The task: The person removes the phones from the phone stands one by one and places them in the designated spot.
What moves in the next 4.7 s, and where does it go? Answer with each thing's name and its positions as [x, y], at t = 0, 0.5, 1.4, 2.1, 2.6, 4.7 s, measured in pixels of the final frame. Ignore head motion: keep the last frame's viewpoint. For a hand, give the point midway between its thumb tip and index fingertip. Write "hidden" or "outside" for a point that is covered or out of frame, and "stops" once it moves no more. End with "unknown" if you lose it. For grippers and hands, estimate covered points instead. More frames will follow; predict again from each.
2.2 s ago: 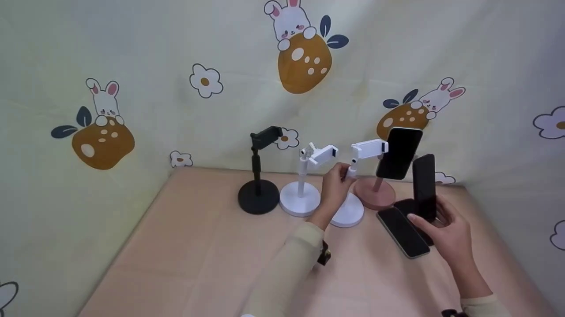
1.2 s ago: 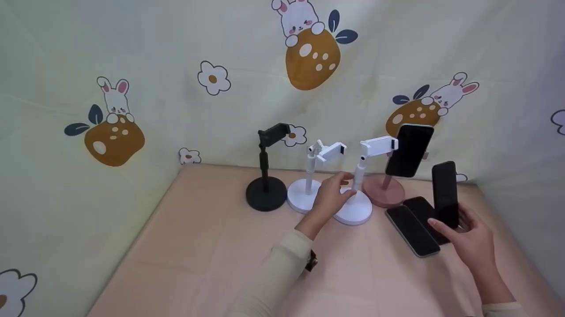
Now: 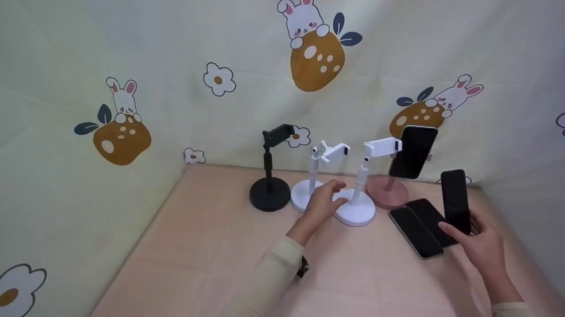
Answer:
black smartphone: [456, 203] [455, 206] [454, 209] [450, 213] [451, 226] hidden
left hand: [343, 194] [339, 197] [333, 199] [330, 200] [329, 201] [324, 201]
right hand: [451, 216] [453, 218] [457, 223] [460, 229] [465, 242] unknown

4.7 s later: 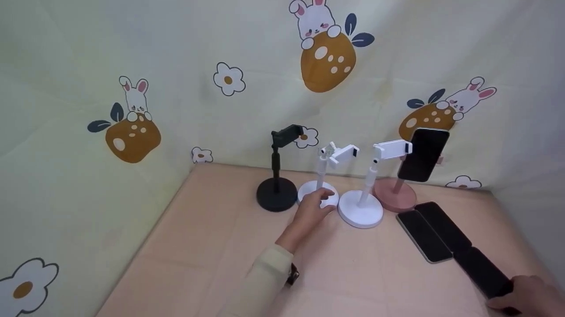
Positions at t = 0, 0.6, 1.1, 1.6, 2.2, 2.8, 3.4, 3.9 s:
left hand: [331, 203] [331, 203] [328, 204] [333, 215] [335, 226] [330, 232] [324, 238] [321, 240]

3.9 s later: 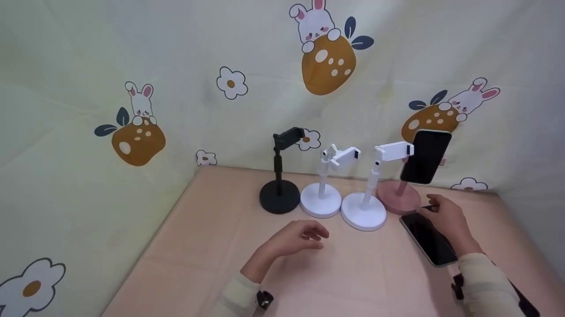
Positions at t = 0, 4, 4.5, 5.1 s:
pink phone stand: [403, 186] hidden [407, 201] [385, 211]
smartphone with light green edges: [426, 157] hidden [455, 191] [437, 199]

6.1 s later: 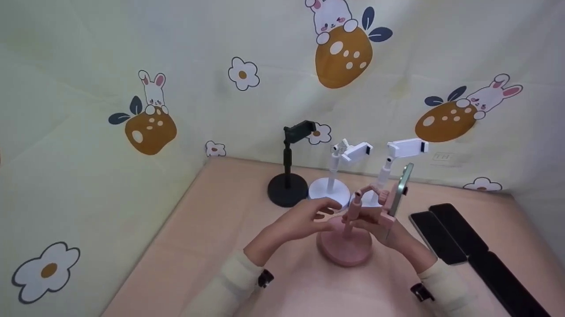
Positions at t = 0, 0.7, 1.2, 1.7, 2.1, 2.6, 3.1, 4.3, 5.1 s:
smartphone with light green edges: [398, 200] [386, 193] stops
left hand: [337, 218] [349, 204] stops
right hand: [344, 220] [336, 217] [335, 217] [334, 217] [336, 218] [337, 218] [336, 219] [368, 211] [386, 195]

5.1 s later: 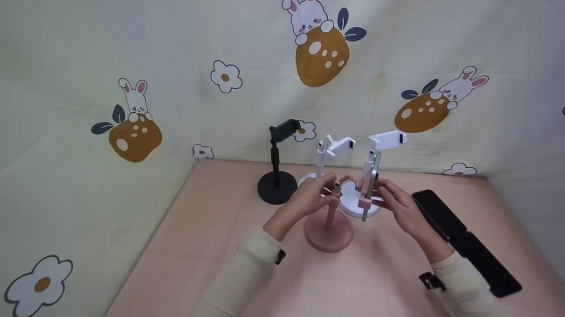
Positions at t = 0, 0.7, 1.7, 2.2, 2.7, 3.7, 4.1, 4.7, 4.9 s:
right hand: [370, 186] [371, 186] [367, 195] [362, 200] stops

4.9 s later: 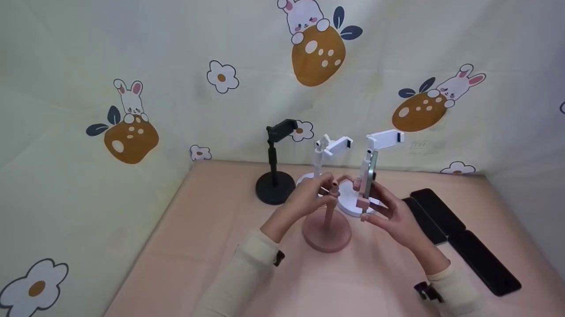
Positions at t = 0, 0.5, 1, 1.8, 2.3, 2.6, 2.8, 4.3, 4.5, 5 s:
left hand: [334, 198] [333, 198] [334, 198] [334, 193] [331, 189] [332, 190] [334, 191] [359, 202] stops

